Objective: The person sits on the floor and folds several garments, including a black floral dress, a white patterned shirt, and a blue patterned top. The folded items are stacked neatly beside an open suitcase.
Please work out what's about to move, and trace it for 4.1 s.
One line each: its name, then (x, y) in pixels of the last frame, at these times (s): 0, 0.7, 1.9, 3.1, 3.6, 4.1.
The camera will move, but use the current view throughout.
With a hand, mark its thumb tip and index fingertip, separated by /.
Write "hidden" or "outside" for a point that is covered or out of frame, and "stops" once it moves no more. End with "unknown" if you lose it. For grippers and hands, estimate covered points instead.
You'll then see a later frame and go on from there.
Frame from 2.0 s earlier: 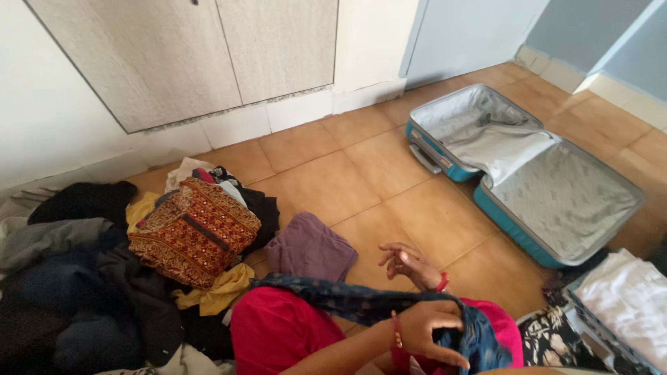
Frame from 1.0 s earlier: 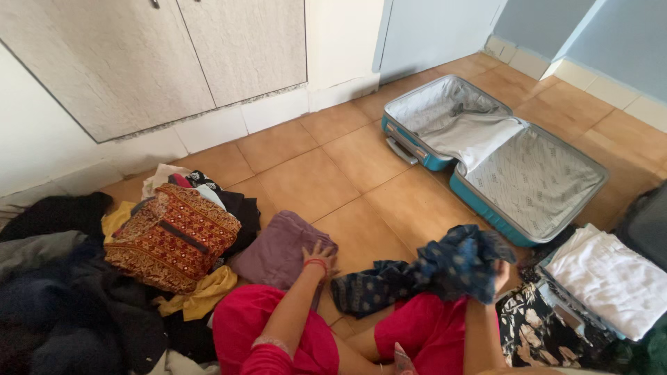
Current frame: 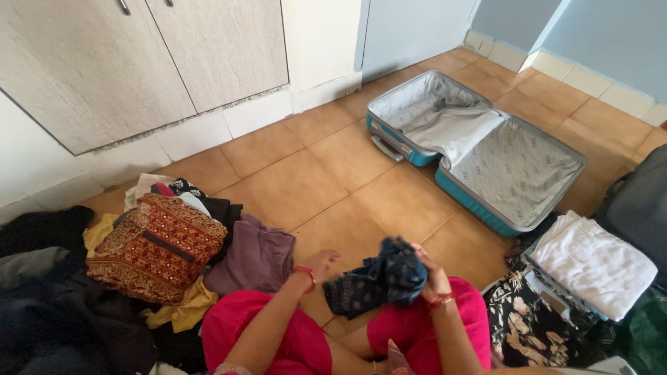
blue patterned top: (384, 278) (369, 254) (350, 210) (355, 214) (344, 212) (319, 230)
left hand: (344, 275)/(340, 254) (296, 204)/(305, 211) (229, 146)/(237, 148) (286, 276)/(272, 254) (203, 237)/(211, 232) (228, 241)/(190, 260)
right hand: (419, 253)/(410, 244) (438, 288)/(418, 267) (455, 193)/(458, 190) (430, 236)/(430, 233) (420, 248)/(426, 241) (414, 244)/(412, 239)

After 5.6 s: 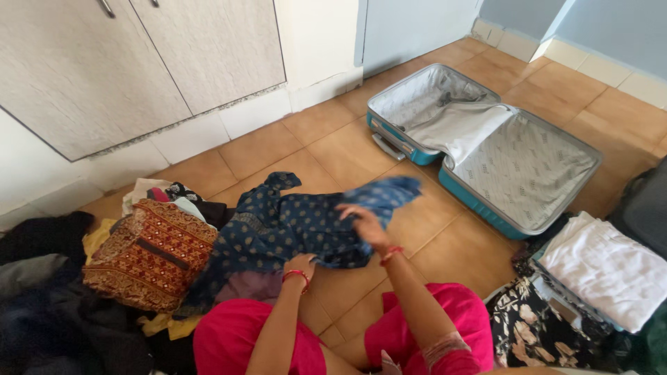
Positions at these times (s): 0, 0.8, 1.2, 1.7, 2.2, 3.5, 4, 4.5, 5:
blue patterned top: (304, 227) (329, 229) (330, 239) (332, 243) (331, 246) (329, 246) stops
left hand: (315, 261)/(316, 253) (315, 272)/(316, 264) (308, 278)/(312, 272) (303, 291)/(303, 284) (336, 272)/(335, 267) (423, 256)/(422, 253) (417, 257)/(418, 253) (423, 233)/(428, 229) (424, 224)/(429, 221)
right hand: (358, 227)/(344, 219) (477, 242)/(476, 234) (473, 255)/(474, 249) (467, 264)/(466, 257) (434, 251)/(433, 242) (430, 258)/(433, 253) (441, 252)/(444, 249) (435, 252)/(435, 247) (440, 249)/(440, 243)

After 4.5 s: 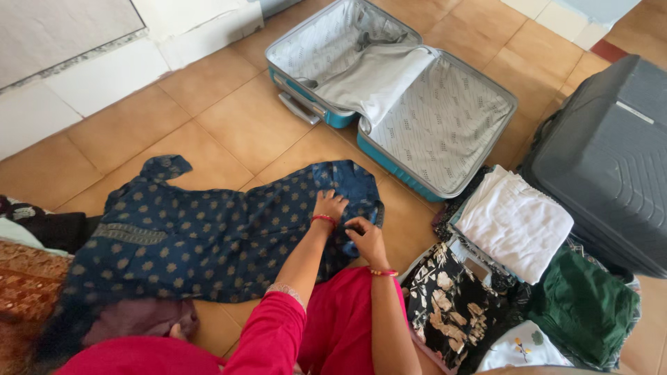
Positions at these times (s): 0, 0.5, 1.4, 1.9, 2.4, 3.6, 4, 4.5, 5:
blue patterned top: (229, 242) (221, 245) (224, 247) (223, 244) (220, 244) (206, 243) (202, 243) (203, 249) (222, 250)
left hand: (340, 205)/(345, 200) (338, 197)/(343, 193) (343, 218)/(346, 207) (351, 197)/(352, 186) (355, 175)/(360, 169) (355, 207)/(358, 203) (356, 221)/(354, 219) (338, 250)/(336, 234) (287, 252)/(283, 245)
right hand: (347, 231)/(348, 225) (351, 227)/(351, 221) (355, 227)/(357, 219) (358, 220)/(359, 213) (361, 222)/(362, 214) (359, 224)/(360, 219) (357, 228)/(363, 217) (372, 223)/(374, 218) (416, 225)/(421, 222)

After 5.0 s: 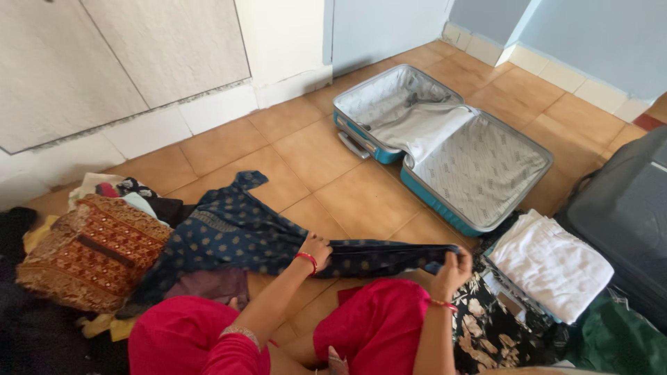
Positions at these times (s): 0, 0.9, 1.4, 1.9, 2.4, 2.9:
blue patterned top: (279, 245) (324, 253) (347, 253) (350, 241) (299, 239) (287, 195)
left hand: (330, 260)/(327, 254) (296, 255)/(298, 252) (314, 246)/(316, 232) (246, 221)/(243, 210) (151, 202)/(148, 200) (139, 200)/(137, 195)
right hand: (450, 249)/(455, 247) (529, 268)/(536, 269) (549, 286)/(557, 286) (546, 282)/(555, 280) (510, 232)/(515, 233) (467, 192)/(471, 186)

